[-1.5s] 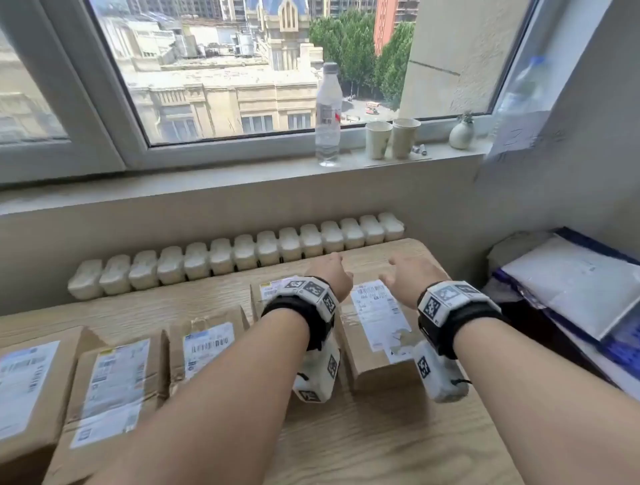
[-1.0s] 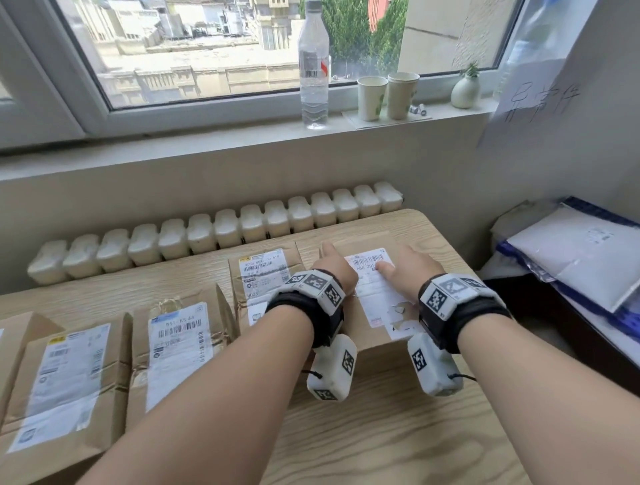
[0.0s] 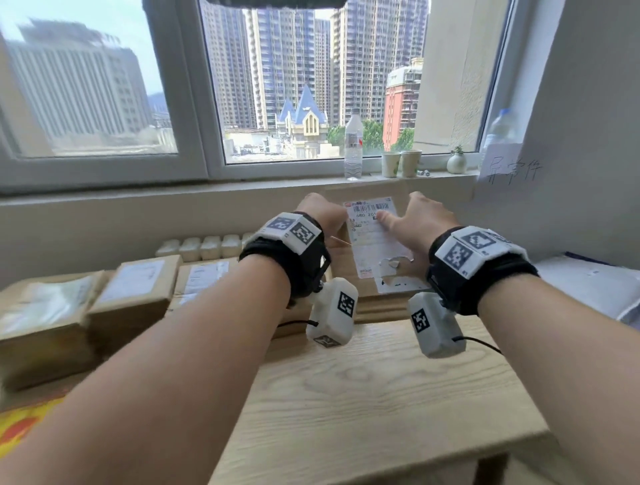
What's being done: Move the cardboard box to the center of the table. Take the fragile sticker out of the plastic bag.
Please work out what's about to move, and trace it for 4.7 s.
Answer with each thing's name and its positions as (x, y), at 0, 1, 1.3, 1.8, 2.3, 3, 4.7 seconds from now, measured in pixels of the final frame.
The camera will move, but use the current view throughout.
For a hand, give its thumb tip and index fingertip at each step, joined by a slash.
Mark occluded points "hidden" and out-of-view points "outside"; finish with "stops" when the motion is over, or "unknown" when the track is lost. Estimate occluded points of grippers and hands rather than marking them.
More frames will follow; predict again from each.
large cardboard box with torn label: (378, 250) (291, 319) (291, 321) (304, 305) stops
clear plastic bag of stickers: (25, 425) (25, 425) (25, 425) (25, 425) (20, 441) (40, 430) (21, 433)
left hand: (340, 215)/(341, 223) (264, 317)/(240, 258) (254, 331)/(239, 265) (100, 327)/(122, 306) (28, 414)/(35, 392) (66, 407)/(72, 367) (28, 404)/(14, 422)
right hand: (378, 212)/(411, 202) (283, 278)/(322, 242) (287, 266)/(325, 240) (140, 273)/(129, 277) (97, 407)/(123, 389) (117, 400)/(107, 393) (165, 370)/(145, 376)

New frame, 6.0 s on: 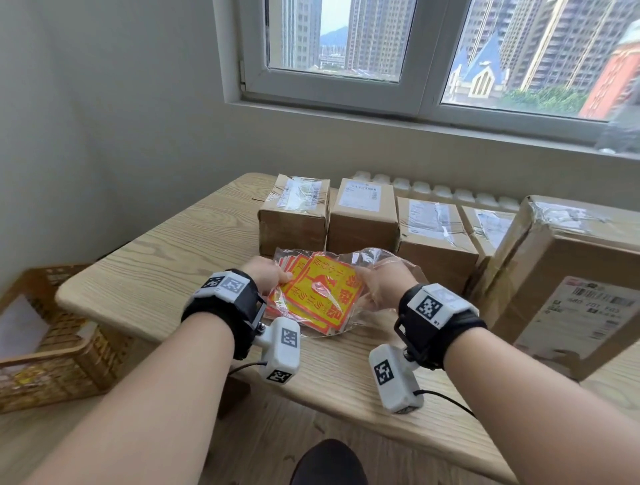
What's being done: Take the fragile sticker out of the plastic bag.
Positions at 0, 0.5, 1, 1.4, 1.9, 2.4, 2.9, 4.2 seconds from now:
clear plastic bag of stickers: (320, 292) (326, 294) (575, 375) stops
yellow and red fragile sticker: (325, 287) (360, 274) (453, 244) (489, 199) (517, 192) (498, 183) (487, 197) (462, 255)
left hand: (289, 281)/(283, 280) (276, 276)/(265, 283) (403, 191)/(398, 186) (459, 182)/(454, 185) (448, 184)/(454, 186) (418, 187)/(426, 191) (417, 219)/(423, 219) (456, 223)/(459, 223)
right hand: (352, 278)/(359, 271) (394, 260)/(385, 262) (451, 189)/(457, 195) (514, 163)/(520, 169) (544, 160)/(553, 162) (524, 203)/(521, 197) (498, 242)/(511, 215) (472, 222)/(467, 220)

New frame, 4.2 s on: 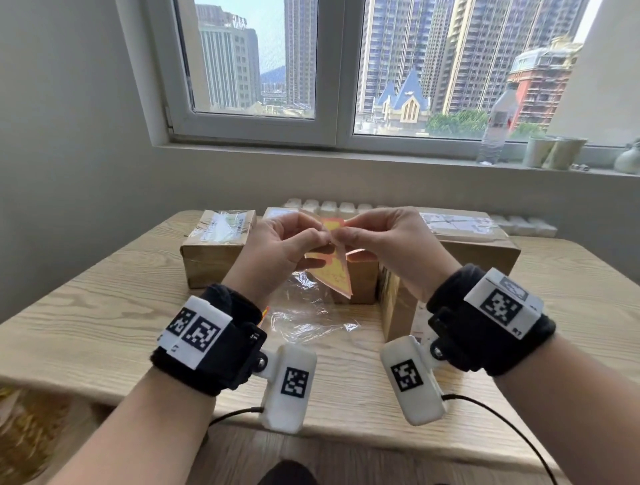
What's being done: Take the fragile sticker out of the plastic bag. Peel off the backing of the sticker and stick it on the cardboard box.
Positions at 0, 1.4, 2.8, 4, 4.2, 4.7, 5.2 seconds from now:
yellow and red fragile sticker: (333, 262) (289, 257) (334, 196) (462, 184) (448, 200) (449, 216) (450, 218)
white sticker backing sheet: hidden (154, 302) hidden (183, 305) stops
left hand: (326, 237)/(327, 236) (149, 301)/(143, 294) (331, 138)/(312, 188) (424, 193)/(408, 176) (417, 207)/(414, 198) (429, 215)/(423, 208) (437, 213)/(426, 208)
right hand: (335, 235)/(333, 233) (309, 228)/(303, 235) (330, 167)/(321, 177) (505, 191)/(498, 187) (482, 206)/(478, 204) (484, 212)/(474, 209) (484, 213)/(475, 213)

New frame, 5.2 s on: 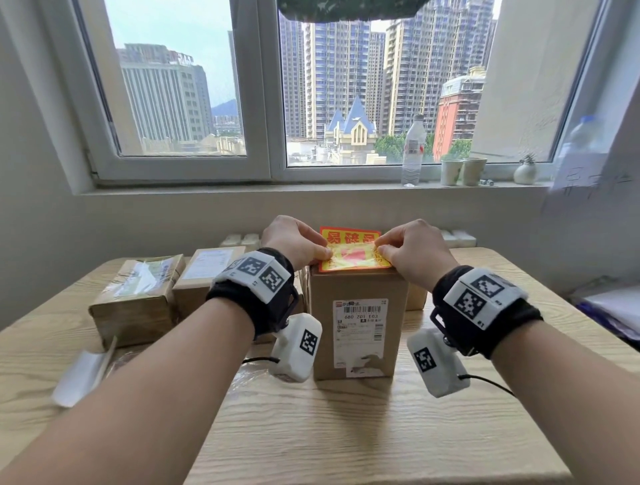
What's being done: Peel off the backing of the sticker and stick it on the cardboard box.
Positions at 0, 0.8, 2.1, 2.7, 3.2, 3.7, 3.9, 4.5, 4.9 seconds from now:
large cardboard box with torn label: (357, 318) (357, 318) (357, 318) (355, 319) (428, 253) (479, 222) (464, 237) (467, 251) (467, 251)
yellow and red fragile sticker: (352, 250) (352, 252) (350, 255) (351, 258) (424, 177) (475, 185) (463, 200) (470, 213) (470, 213)
left hand: (338, 248)/(329, 242) (333, 249)/(329, 247) (342, 255)/(333, 237) (325, 307)/(329, 267) (409, 218)/(400, 204) (453, 226)/(454, 200) (446, 231)/(442, 212) (421, 238)/(401, 222) (382, 261)/(380, 260)
right hand: (381, 243)/(375, 242) (380, 243)/(373, 245) (359, 253)/(364, 235) (366, 306)/(372, 275) (444, 183)/(454, 191) (492, 192)/(518, 172) (477, 207)/(503, 204) (485, 216)/(505, 204) (429, 261)/(428, 273)

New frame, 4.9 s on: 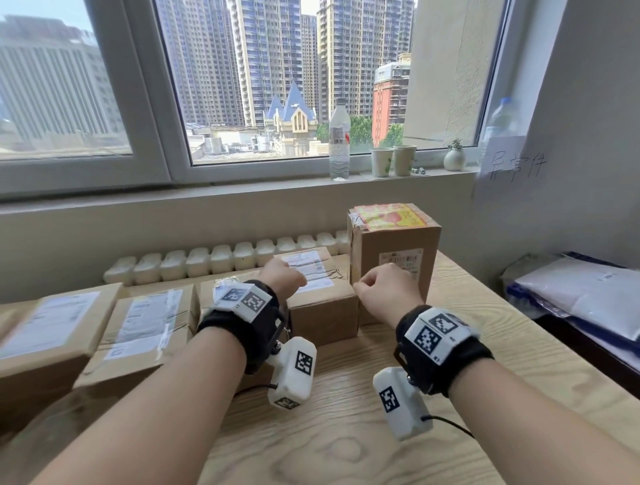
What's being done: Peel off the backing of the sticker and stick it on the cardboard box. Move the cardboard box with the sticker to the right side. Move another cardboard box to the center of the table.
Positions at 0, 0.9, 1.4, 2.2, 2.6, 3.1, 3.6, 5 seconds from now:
smaller cardboard box with yellow-marked label: (318, 295) (337, 335) (339, 353) (250, 416) (236, 415) stops
clear plastic bag of stickers: outside outside outside outside outside outside (85, 460) outside
left hand: (301, 286)/(299, 284) (308, 306)/(307, 310) (317, 326)/(310, 311) (217, 435)/(215, 338) (187, 432)/(199, 347) outside outside outside
right hand: (357, 283)/(357, 297) (358, 311)/(373, 315) (349, 301)/(389, 286) (288, 409)/(308, 334) (241, 345)/(304, 271) (18, 436)/outside (100, 457)/(61, 470) (42, 456)/outside

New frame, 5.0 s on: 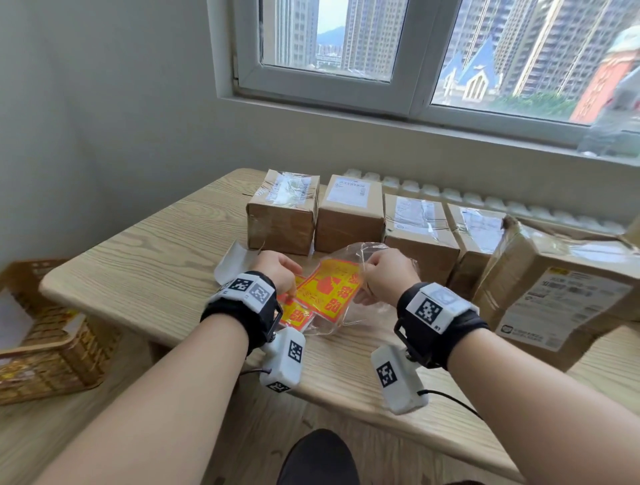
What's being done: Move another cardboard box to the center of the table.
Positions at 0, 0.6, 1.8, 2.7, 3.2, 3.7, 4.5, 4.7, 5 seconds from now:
clear plastic bag of stickers: (320, 298) (408, 320) stops
yellow and red fragile sticker: (330, 287) (433, 252) (463, 256) (425, 251) (435, 229) (437, 230) (379, 226) (373, 230) (373, 230)
white sticker backing sheet: hidden hidden hidden hidden hidden (408, 227) (247, 255) (255, 257) (248, 262)
left hand: (287, 296)/(303, 276) (325, 234)/(334, 234) (405, 244)/(409, 242) (409, 228)/(413, 224) (419, 230)/(417, 223) (416, 223)/(409, 223) (236, 246)/(228, 241) (241, 254)/(216, 244) (249, 245)/(237, 240)
right hand: (366, 267)/(357, 286) (469, 186)/(456, 177) (500, 187)/(490, 184) (438, 212)/(437, 216) (439, 222)/(434, 229) (446, 215)/(443, 221) (404, 207)/(397, 210) (397, 210)/(390, 214) (397, 212)/(390, 216)

